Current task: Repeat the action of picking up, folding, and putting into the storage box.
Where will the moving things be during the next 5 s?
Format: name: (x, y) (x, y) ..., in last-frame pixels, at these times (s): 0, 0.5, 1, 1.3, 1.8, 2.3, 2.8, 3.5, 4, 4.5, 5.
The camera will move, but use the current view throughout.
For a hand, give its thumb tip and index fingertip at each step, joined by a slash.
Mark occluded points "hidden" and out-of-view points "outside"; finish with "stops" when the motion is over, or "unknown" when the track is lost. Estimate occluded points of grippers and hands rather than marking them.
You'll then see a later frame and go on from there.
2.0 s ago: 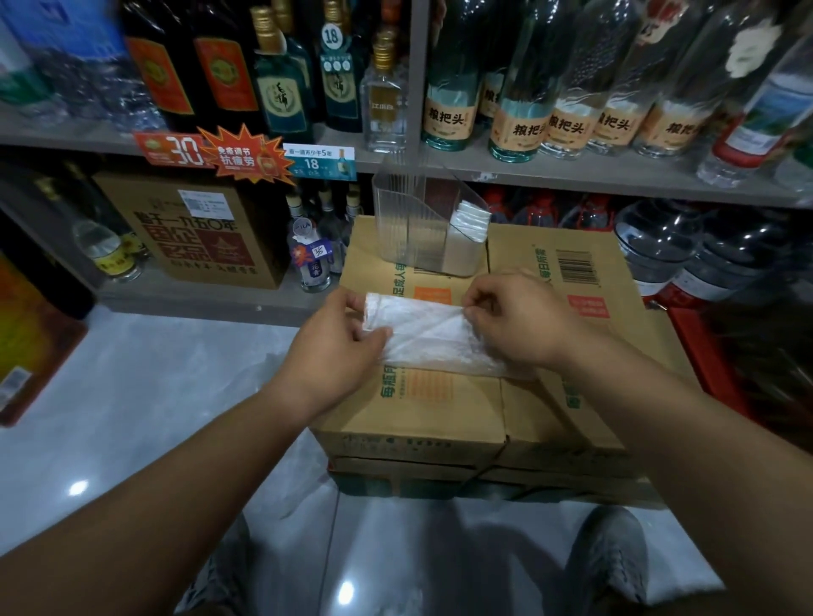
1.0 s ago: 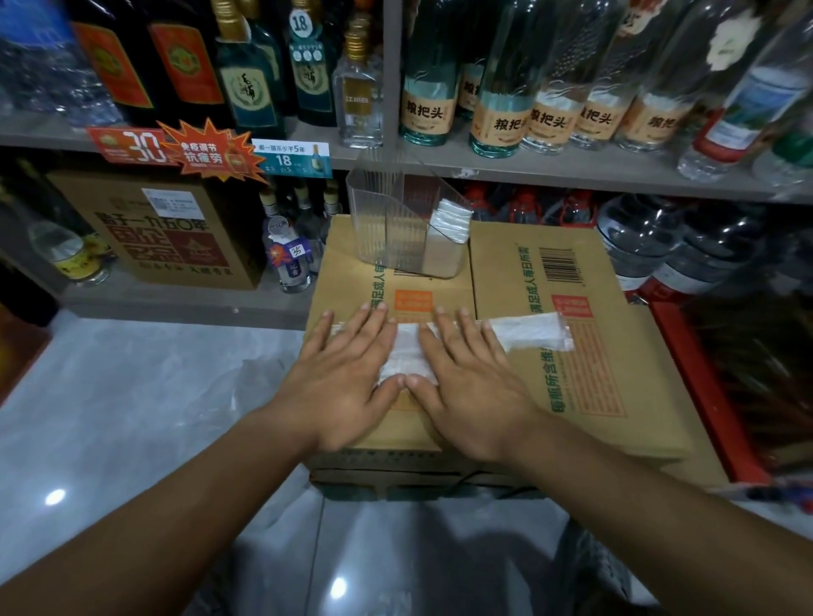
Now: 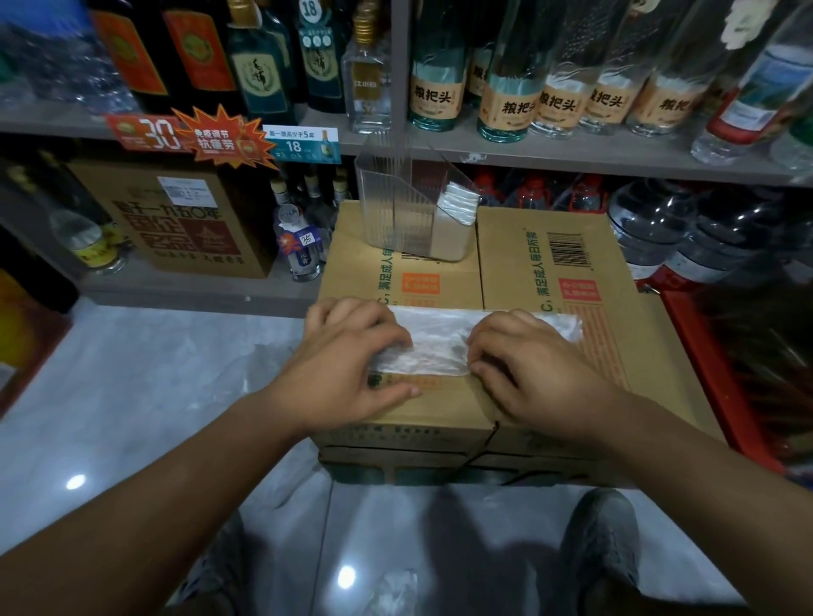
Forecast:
translucent white plastic bag: (445, 340) (442, 331) (441, 321) (441, 321) (444, 320) (447, 323) (439, 342) (432, 357) (453, 331) (452, 342) (446, 348)
left hand: (421, 389)/(411, 345) (411, 369)/(401, 345) (373, 306)/(367, 316) (370, 302)/(360, 296) (412, 344)/(398, 287) (414, 346)/(398, 286) (387, 400)/(382, 346) (382, 372)/(387, 380) (440, 390)/(428, 345) (433, 365)/(436, 342) (421, 362)/(430, 343)
right hand: (475, 365)/(474, 368) (477, 348)/(475, 352) (489, 305)/(492, 319) (490, 304)/(494, 315) (479, 301)/(486, 286) (462, 354)/(466, 305) (466, 364)/(464, 326) (426, 393)/(424, 387) (453, 353)/(452, 361) (487, 291)/(483, 295) (460, 302)/(460, 297)

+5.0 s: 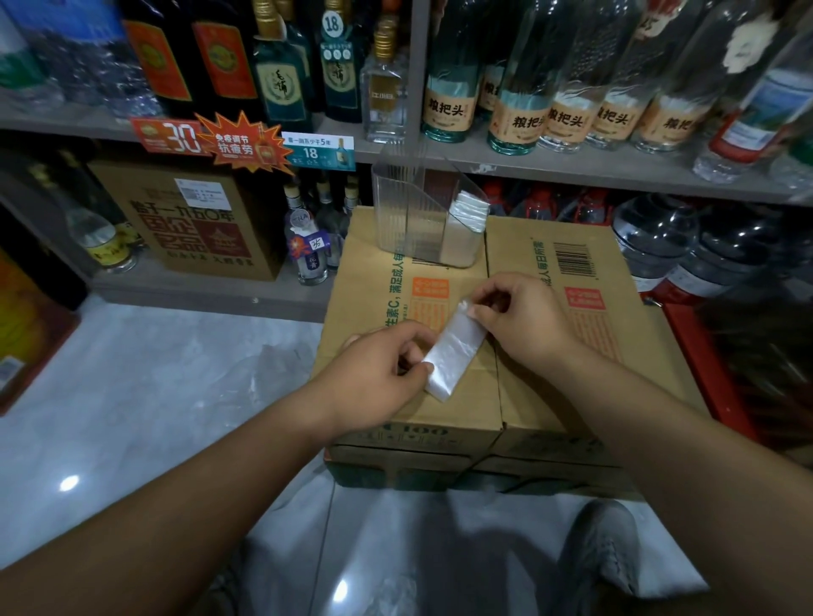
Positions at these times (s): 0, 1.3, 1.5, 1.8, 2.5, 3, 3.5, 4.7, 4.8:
translucent white plastic bag: (455, 351) (432, 345) (434, 349) (433, 378) (441, 366) (445, 371) (443, 369) (436, 398) (436, 390)
left hand: (431, 363)/(440, 345) (424, 400)/(402, 322) (420, 391)/(400, 316) (401, 434)/(410, 381) (422, 406)/(421, 401) (428, 387)/(424, 369) (436, 365)/(424, 355) (430, 408)/(443, 389) (427, 399)/(437, 391)
right hand: (469, 307)/(469, 302) (465, 357)/(461, 337) (472, 359)/(468, 345) (470, 374)/(465, 360) (443, 424)/(445, 396) (452, 380)/(463, 399) (462, 363)/(448, 355) (456, 406)/(449, 401) (449, 404)/(447, 396)

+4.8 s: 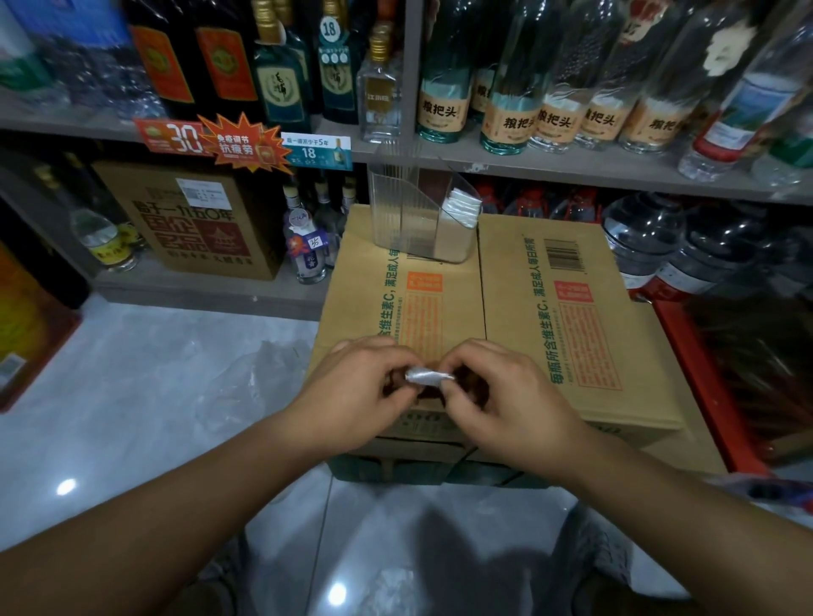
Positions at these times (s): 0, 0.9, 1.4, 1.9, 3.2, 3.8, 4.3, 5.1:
translucent white plastic bag: (428, 376) (492, 165) (465, 182) (458, 197) hidden hidden hidden hidden
left hand: (419, 385)/(429, 378) (413, 181)/(362, 164) (405, 168)/(383, 160) (406, 169)/(386, 163) (406, 171)/(389, 162) (407, 170)/(387, 160) (409, 198)/(376, 183) (352, 600)/outside
right hand: (440, 388)/(438, 381) (502, 161)/(503, 164) (470, 195)/(471, 187) (466, 189)/(463, 198) (446, 219)/(449, 206) (436, 247)/(455, 213) (457, 235)/(470, 194) (440, 603)/(435, 593)

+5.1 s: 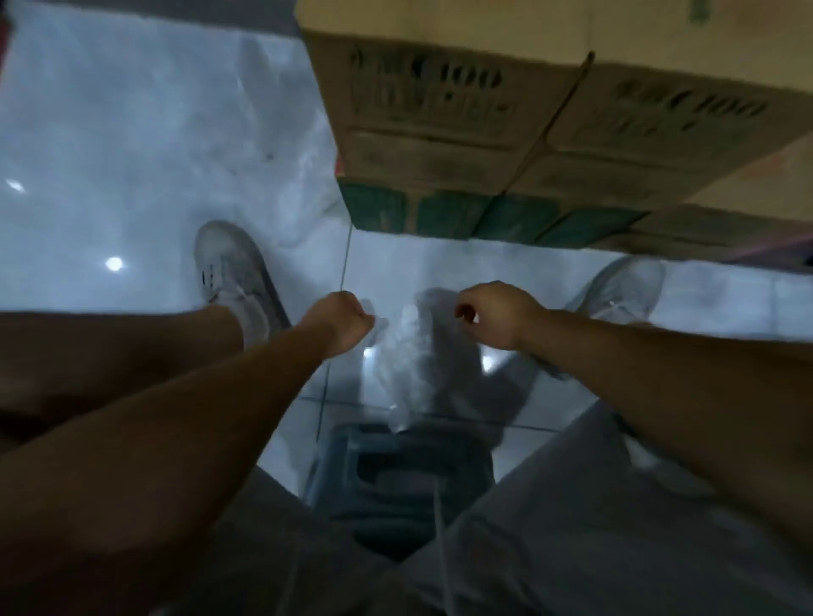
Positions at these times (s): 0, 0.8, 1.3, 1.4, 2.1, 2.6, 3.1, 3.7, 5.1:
translucent white plastic bag: (409, 362) (406, 310) (484, 175) (554, 68) outside outside outside outside outside
left hand: (378, 315)/(364, 329) (383, 311)/(380, 311) (430, 127)/(426, 141) (506, 33)/outside outside outside outside outside outside
right hand: (462, 324)/(458, 318) (436, 296)/(435, 294) (557, 131)/(571, 144) outside/(656, 10) outside outside outside outside outside

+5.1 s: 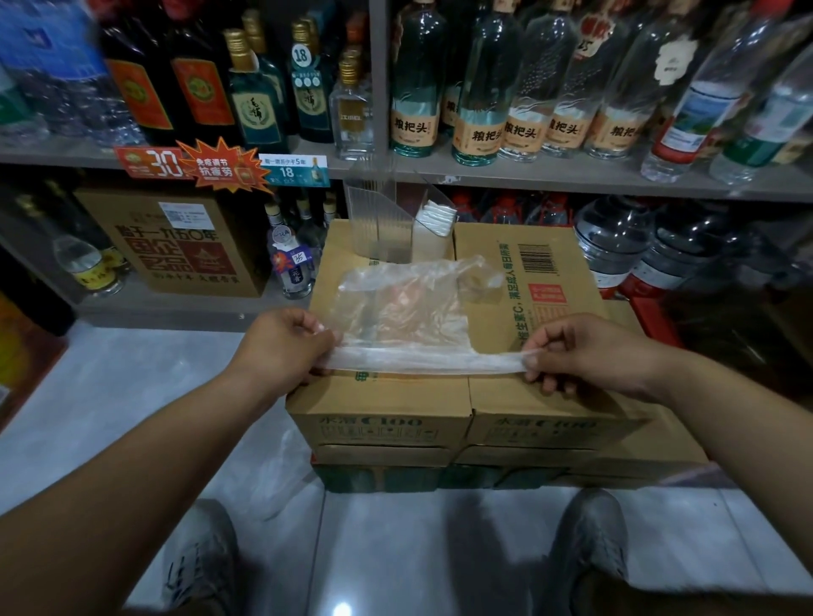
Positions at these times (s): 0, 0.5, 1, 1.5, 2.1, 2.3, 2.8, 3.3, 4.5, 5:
translucent white plastic bag: (413, 318) (421, 335) (425, 334) (420, 340) (423, 341) (420, 331) (406, 334) (417, 337) (412, 328) (401, 309)
left hand: (339, 327)/(324, 337) (358, 334)/(336, 339) (359, 298)/(352, 289) (356, 281)/(353, 290) (346, 284)/(347, 297) (347, 263)/(342, 288) (375, 318)/(371, 283) (380, 329)/(364, 271) (369, 369)/(374, 369) (362, 328)/(341, 291)
right hand: (526, 367)/(523, 367) (520, 333)/(543, 348) (509, 285)/(506, 288) (531, 287)/(523, 293) (528, 287)/(535, 294) (537, 282)/(535, 290) (427, 307)/(435, 277) (459, 319)/(472, 275) (416, 398)/(425, 378) (437, 306)/(434, 310)

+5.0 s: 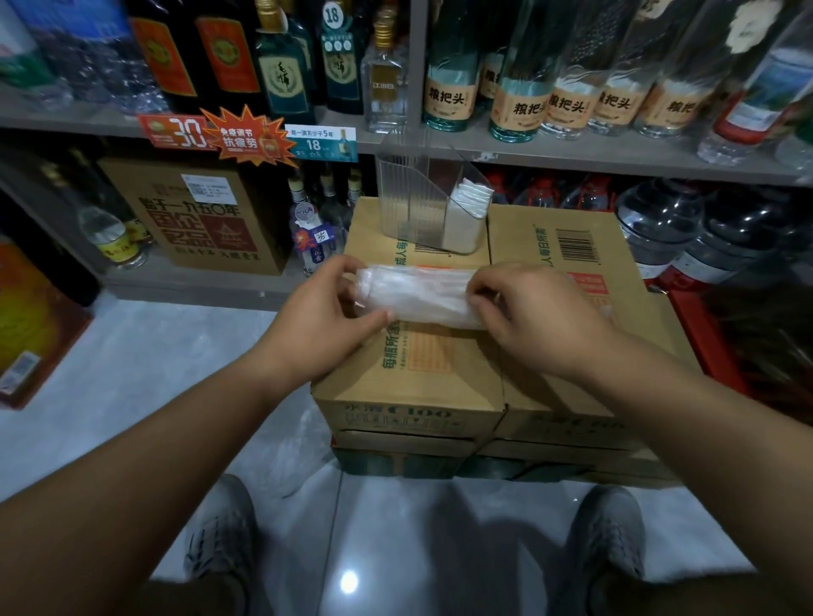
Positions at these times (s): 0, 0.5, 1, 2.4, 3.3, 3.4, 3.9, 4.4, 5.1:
translucent white plastic bag: (434, 296) (437, 294) (436, 335) (452, 338) (446, 326) (447, 326) (455, 324) (443, 324) (444, 357)
left hand: (392, 314)/(371, 274) (378, 296)/(364, 269) (397, 309)/(379, 264) (438, 380)/(427, 353) (378, 306)/(362, 318) (377, 301)/(361, 312) (426, 342)/(407, 288) (425, 341)/(406, 287) (390, 430)/(393, 369)
right hand: (474, 294)/(469, 298) (460, 269)/(453, 271) (456, 305)/(450, 306) (471, 366)/(469, 367) (484, 306)/(492, 317) (485, 307)/(493, 318) (486, 303)/(496, 315) (447, 350)/(447, 300) (459, 383)/(459, 347)

